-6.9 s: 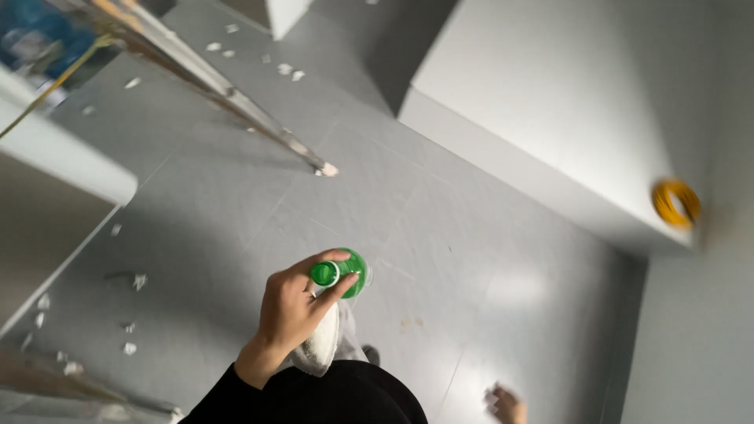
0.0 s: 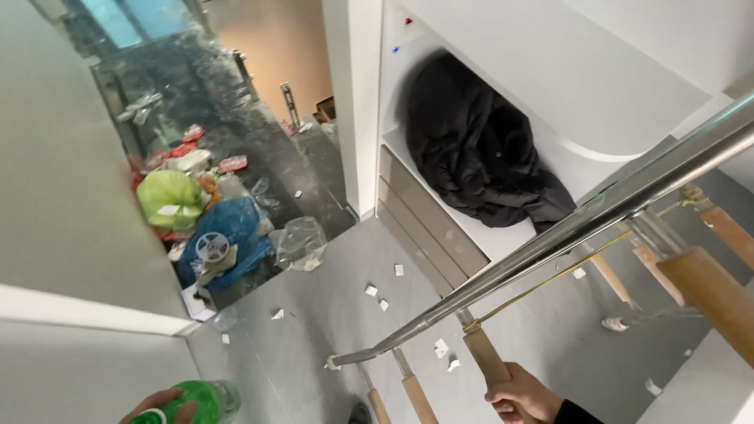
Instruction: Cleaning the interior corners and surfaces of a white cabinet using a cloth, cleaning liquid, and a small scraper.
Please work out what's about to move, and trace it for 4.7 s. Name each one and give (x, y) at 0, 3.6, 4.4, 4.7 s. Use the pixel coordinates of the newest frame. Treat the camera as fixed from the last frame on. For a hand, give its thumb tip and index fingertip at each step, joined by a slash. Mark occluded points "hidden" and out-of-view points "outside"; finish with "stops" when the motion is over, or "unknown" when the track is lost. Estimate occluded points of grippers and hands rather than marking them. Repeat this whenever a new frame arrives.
right hand: (481, 393)/(500, 392) outside outside outside

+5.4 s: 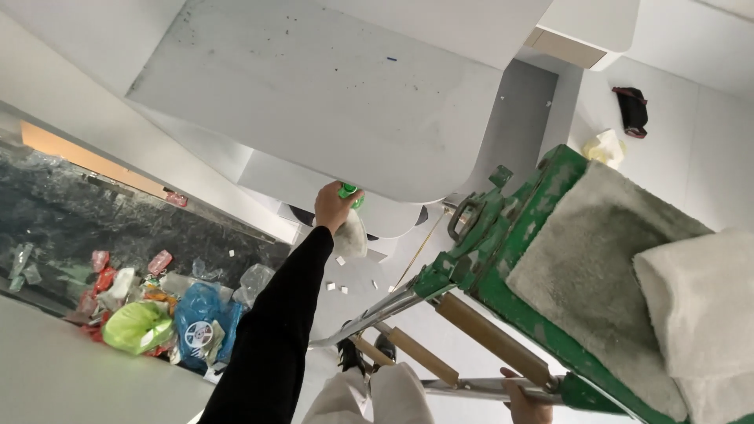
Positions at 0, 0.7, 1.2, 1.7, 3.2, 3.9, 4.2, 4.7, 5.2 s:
small stained white cloth: (350, 237) (340, 228) (315, 309) (433, 351) (406, 169) (407, 179) stops
left hand: (363, 190)/(350, 197) (354, 189)/(340, 189) (312, 256)/(295, 259) (396, 364)/(395, 327) unknown

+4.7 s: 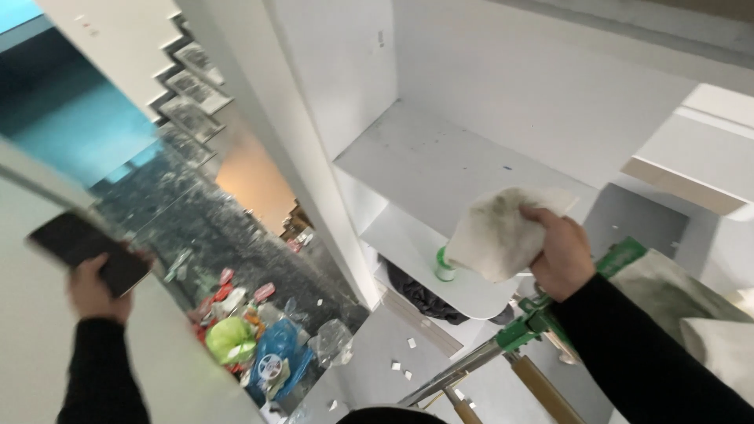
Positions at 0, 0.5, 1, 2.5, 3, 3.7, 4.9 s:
small stained white cloth: (500, 233) (499, 234) (504, 232) (493, 235) (485, 226) (505, 168) (335, 186)
black smartphone: (89, 251) (132, 211) (129, 224) hidden hidden hidden hidden
left hand: (98, 263)/(105, 245) (142, 229)/(148, 197) (80, 230)/(141, 200) (371, 402)/outside (388, 295)/(394, 288) (308, 116)/(298, 102) (312, 111)/(319, 72)
right hand: (522, 209)/(520, 211) (522, 209)/(522, 209) (529, 218)/(522, 208) (516, 209)/(509, 206) (509, 210)/(497, 207) (534, 132)/(523, 138) (342, 173)/(340, 184)

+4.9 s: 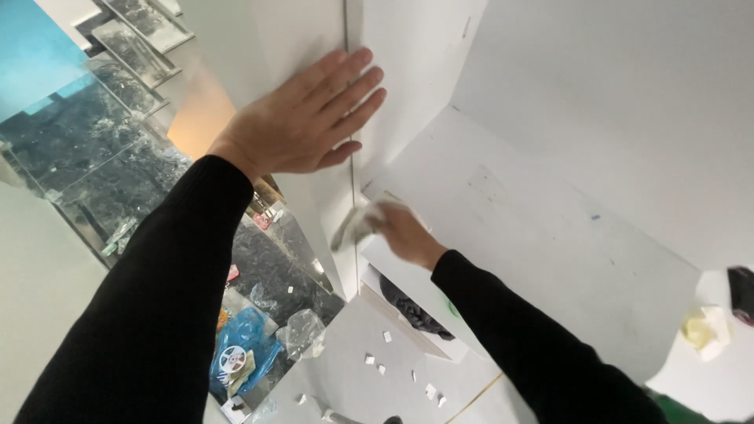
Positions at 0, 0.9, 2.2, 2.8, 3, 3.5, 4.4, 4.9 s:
small stained white cloth: (359, 224) (362, 219) (554, 209) (510, 233) (638, 321) (649, 292) (470, 199) (479, 186)
left hand: (365, 150)/(389, 90) (360, 150)/(387, 94) (348, 161)/(378, 104) (345, 146)/(373, 91) (341, 149)/(362, 97) (347, 154)/(377, 92) (357, 152)/(370, 92) (364, 151)/(368, 83)
right hand: (372, 209)/(363, 218) (356, 218)/(356, 207) (518, 192)/(534, 175) (482, 238)/(496, 209) (594, 289)/(634, 285) (599, 251)/(637, 249) (433, 210)/(428, 190) (439, 197)/(430, 182)

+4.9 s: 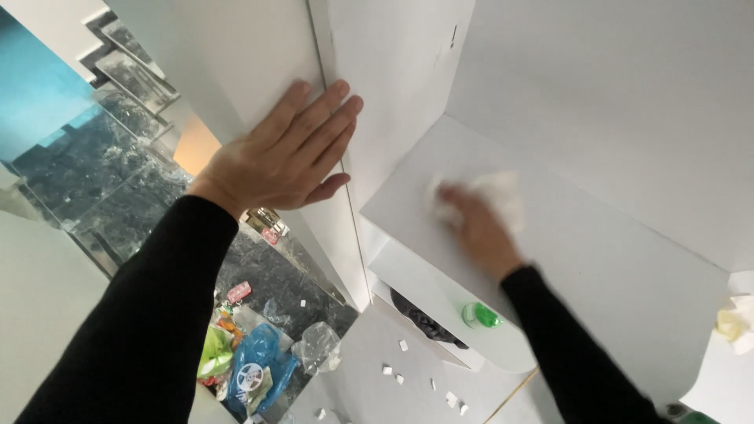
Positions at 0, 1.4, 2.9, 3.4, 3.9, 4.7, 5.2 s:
small stained white cloth: (483, 200) (453, 186) (408, 210) (487, 141) (479, 169) (484, 213) (480, 229)
right hand: (442, 213)/(432, 198) (416, 198)/(411, 174) (404, 232)/(388, 213) (450, 158)/(451, 140) (444, 178)/(447, 157) (446, 210)/(448, 190) (446, 238)/(446, 214)

